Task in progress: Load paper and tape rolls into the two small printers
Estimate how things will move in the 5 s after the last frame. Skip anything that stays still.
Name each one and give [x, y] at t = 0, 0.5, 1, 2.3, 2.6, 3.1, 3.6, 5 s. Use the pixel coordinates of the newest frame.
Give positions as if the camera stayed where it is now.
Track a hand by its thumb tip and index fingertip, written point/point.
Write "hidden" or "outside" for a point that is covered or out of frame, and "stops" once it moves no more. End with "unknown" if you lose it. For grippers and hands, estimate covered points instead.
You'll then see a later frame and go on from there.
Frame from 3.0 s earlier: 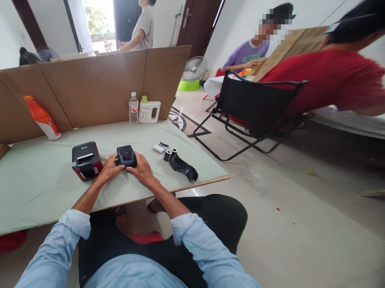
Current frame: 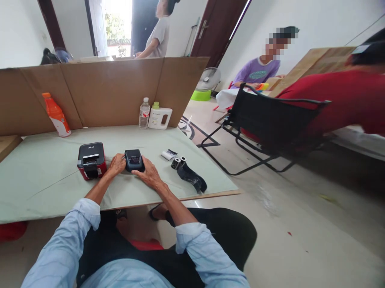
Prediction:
left hand: [124, 160]/[128, 158] [125, 157]/[129, 153] [125, 159]/[130, 158] [126, 157]/[126, 151] [126, 158]/[127, 151] [127, 159]/[128, 151] [127, 159]/[127, 150] [132, 155]/[134, 147]

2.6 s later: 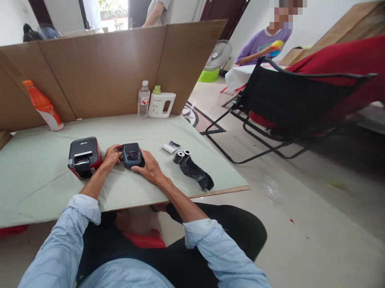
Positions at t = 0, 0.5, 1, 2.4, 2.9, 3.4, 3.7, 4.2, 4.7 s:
black printed paper roll: hidden hidden hidden hidden hidden hidden [132, 156] [132, 150] [161, 160]
left hand: [122, 154]/[123, 146] [124, 155]/[125, 145] [123, 155]/[124, 145] [128, 151]/[130, 142] [128, 152]/[131, 143] [128, 150]/[130, 143] [128, 146]/[129, 141] [126, 141]/[129, 140] [127, 140]/[129, 139]
right hand: [133, 167]/[137, 148] [133, 168]/[139, 147] [133, 168]/[140, 147] [132, 168]/[140, 147] [133, 167]/[139, 147] [134, 165]/[134, 154] [136, 160]/[134, 152] [138, 148]/[132, 150] [170, 160]/[163, 158]

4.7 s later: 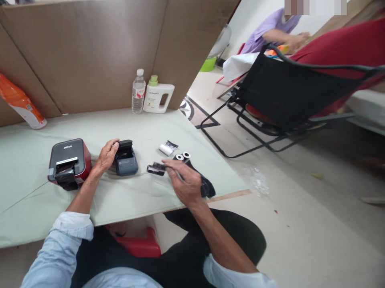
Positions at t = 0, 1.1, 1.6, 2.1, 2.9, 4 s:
black printed paper roll: [156, 169] [152, 189] stops
white paper roll: [168, 148] hidden [159, 150] [156, 153] [145, 160] [145, 166]

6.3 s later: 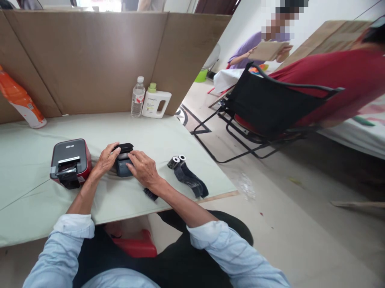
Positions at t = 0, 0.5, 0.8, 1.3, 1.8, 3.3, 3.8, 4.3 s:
right hand: [128, 164]/[125, 157] [125, 161]/[125, 157] [123, 161]/[124, 159] [119, 161]/[121, 159] [117, 161]/[119, 158] [123, 157]/[121, 158] [124, 158]/[121, 158] [121, 161]/[121, 162]

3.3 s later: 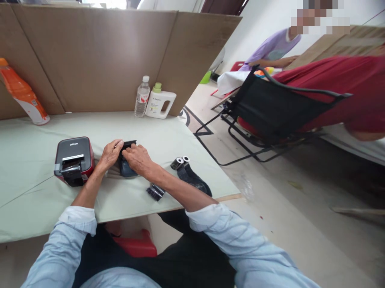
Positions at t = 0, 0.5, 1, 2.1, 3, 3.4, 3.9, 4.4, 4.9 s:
left hand: [123, 142]/[126, 144] [123, 142]/[126, 146] [121, 142]/[123, 142] [121, 142]/[124, 142] [121, 142]/[124, 143] [121, 142]/[123, 142] [122, 142]/[124, 142] [122, 150]/[124, 144] [123, 157]/[126, 148]
right hand: [126, 156]/[124, 157] [127, 157]/[124, 157] [125, 160]/[124, 160] [128, 162]/[125, 158] [132, 157]/[129, 158] [134, 160]/[127, 158] [130, 159]/[128, 161] [131, 166]/[129, 169] [133, 166]/[128, 167]

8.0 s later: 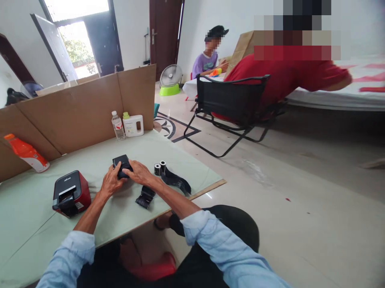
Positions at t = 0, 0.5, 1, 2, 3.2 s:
small dark blue printer: [122, 166] [132, 156] [135, 159] stops
black printed paper roll: [145, 197] [145, 197] [147, 196] [140, 189] [139, 191]
red and black printer: [71, 194] [71, 194] [71, 194] [71, 194] [101, 191]
left hand: [125, 179]/[120, 162] [137, 165]/[131, 153] [131, 176]/[129, 163] [89, 230]/[89, 218] [105, 212]/[90, 193]
right hand: [123, 170]/[126, 165] [134, 157]/[137, 156] [147, 192]/[148, 186] [146, 181]/[147, 177] [108, 208]/[108, 189]

